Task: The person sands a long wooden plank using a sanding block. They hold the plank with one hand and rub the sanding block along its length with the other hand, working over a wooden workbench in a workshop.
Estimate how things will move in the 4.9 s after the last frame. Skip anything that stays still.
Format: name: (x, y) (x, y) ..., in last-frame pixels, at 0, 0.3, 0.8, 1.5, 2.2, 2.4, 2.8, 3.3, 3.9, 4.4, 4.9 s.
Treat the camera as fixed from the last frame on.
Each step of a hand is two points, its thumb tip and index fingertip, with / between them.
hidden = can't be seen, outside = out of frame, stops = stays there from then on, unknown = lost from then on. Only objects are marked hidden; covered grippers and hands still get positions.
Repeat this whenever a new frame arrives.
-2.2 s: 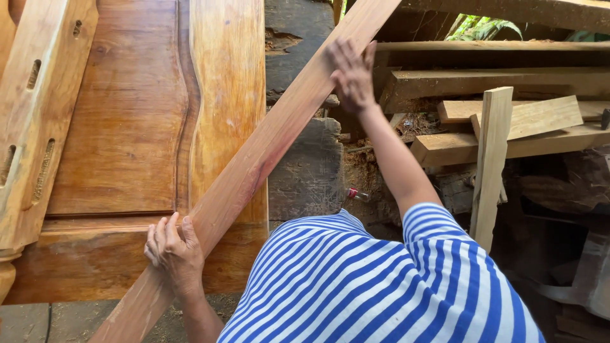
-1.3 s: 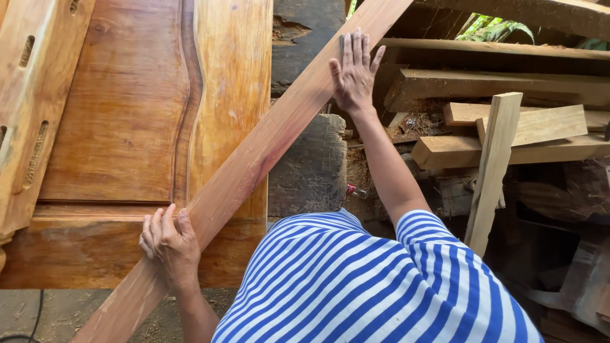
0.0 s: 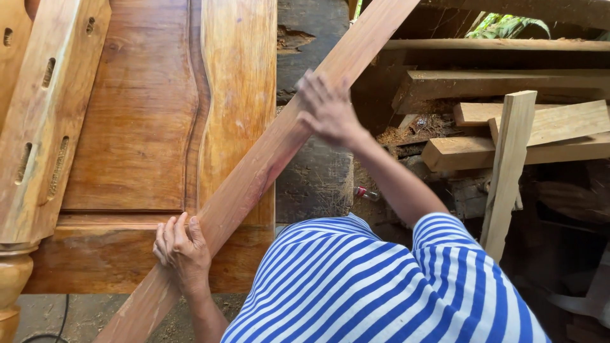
dark gray sanding block: (309, 90) (342, 43) (263, 168) (259, 191) (313, 113) (252, 199) (338, 82) (245, 206) (245, 218) stops
left hand: (195, 218)/(183, 215) (193, 218)/(182, 214) (193, 223)/(181, 221) (193, 229)/(182, 224) (196, 230)/(183, 227) (195, 231)/(183, 229) (194, 235)/(182, 231) (194, 235)/(184, 231) (196, 238)/(183, 230) (195, 235)/(184, 229) (237, 191)/(205, 185)
right hand: (300, 113)/(304, 80) (318, 58)/(337, 29) (268, 192)/(254, 159) (261, 223)/(248, 185) (299, 133)/(305, 101) (260, 222)/(247, 182) (323, 99)/(330, 71) (249, 236)/(237, 197) (275, 204)/(284, 162) (301, 159)/(303, 125) (338, 87)/(345, 49)

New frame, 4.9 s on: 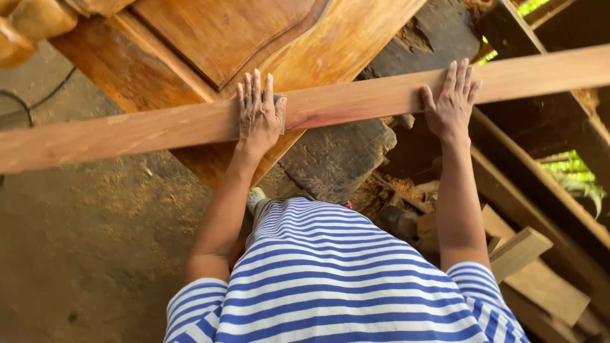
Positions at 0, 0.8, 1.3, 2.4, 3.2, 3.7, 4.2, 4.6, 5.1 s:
dark gray sanding block: (274, 114) (318, 102) (228, 122) (198, 130) (244, 124) (314, 112) (223, 122) (294, 114) (224, 122)
left hand: (283, 96)/(264, 73) (353, 71)/(336, 45) (257, 84)/(245, 67) (243, 86)/(218, 67) (288, 88)/(269, 68) (363, 82)/(341, 63) (265, 82)/(246, 68) (337, 85)/(319, 76) (269, 85)/(248, 70)
right hand: (423, 85)/(456, 61) (443, 66)/(447, 72) (446, 66)/(451, 72) (454, 72)/(458, 75) (454, 70)/(457, 73) (452, 71)/(457, 74) stops

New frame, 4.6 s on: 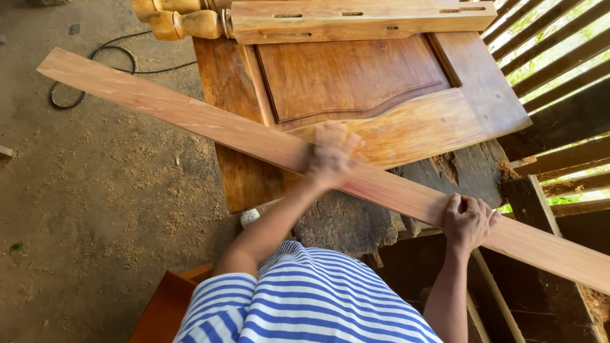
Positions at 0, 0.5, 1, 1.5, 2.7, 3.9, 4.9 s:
dark gray sanding block: (317, 159) (263, 138) (333, 167) (256, 134) (223, 123) (312, 156) (277, 144)
left hand: (361, 156)/(350, 143) (310, 130)/(300, 113) (376, 164)/(368, 144) (301, 125)/(293, 108) (271, 111)/(257, 98) (358, 158)/(350, 139) (322, 129)/(308, 117)

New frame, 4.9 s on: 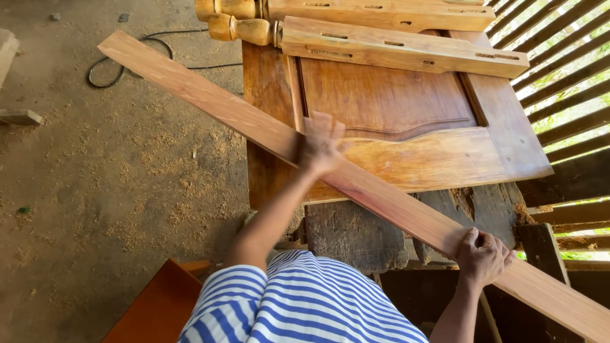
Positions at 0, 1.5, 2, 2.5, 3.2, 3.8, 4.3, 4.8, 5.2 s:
dark gray sanding block: (306, 150) (337, 166) (274, 132) (338, 168) (351, 172) (243, 114) (361, 180) (254, 121) (319, 156)
left hand: (351, 142)/(339, 129) (383, 175)/(382, 151) (321, 130)/(307, 109) (383, 178)/(383, 155) (397, 174)/(392, 151) (290, 108)/(275, 92) (403, 184)/(401, 157) (301, 120)/(287, 106) (364, 156)/(356, 135)

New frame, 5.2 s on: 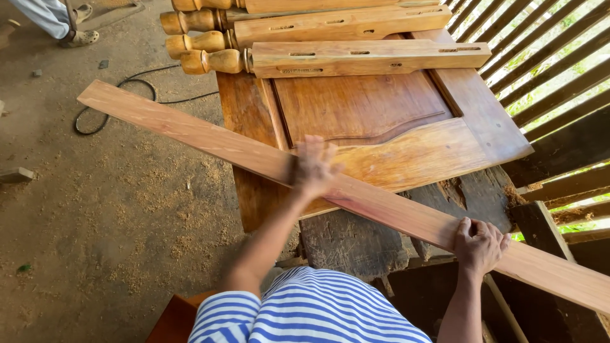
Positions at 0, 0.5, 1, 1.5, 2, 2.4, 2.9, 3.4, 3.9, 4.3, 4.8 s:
dark gray sanding block: (299, 170) (281, 164) (292, 167) (285, 171) (327, 182) (338, 191) (268, 169) (326, 182) (248, 160) (337, 191) (223, 154)
left hand: (343, 163)/(333, 144) (325, 161)/(317, 140) (336, 161)/(324, 139) (331, 166)/(323, 146) (373, 176)/(365, 155) (383, 188)/(380, 166) (313, 146)/(299, 130) (370, 175)/(364, 155) (290, 139)/(278, 127) (374, 198)/(372, 173) (257, 141)/(241, 128)

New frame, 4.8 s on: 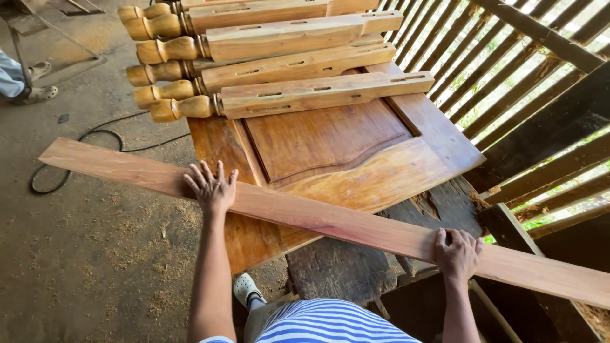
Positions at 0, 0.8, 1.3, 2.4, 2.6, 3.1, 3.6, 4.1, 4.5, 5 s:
dark gray sanding block: (203, 186) (205, 181) (327, 213) (343, 218) (321, 212) (235, 189) (322, 211) (262, 197) (341, 216) (209, 181)
left hand: (237, 170)/(220, 158) (249, 168)/(233, 155) (367, 207)/(356, 187) (376, 218)/(368, 195) (363, 206)/(354, 186) (275, 164)/(256, 152) (363, 206)/(356, 186) (303, 173)/(286, 156) (382, 215)/(377, 192) (245, 165)/(228, 155)

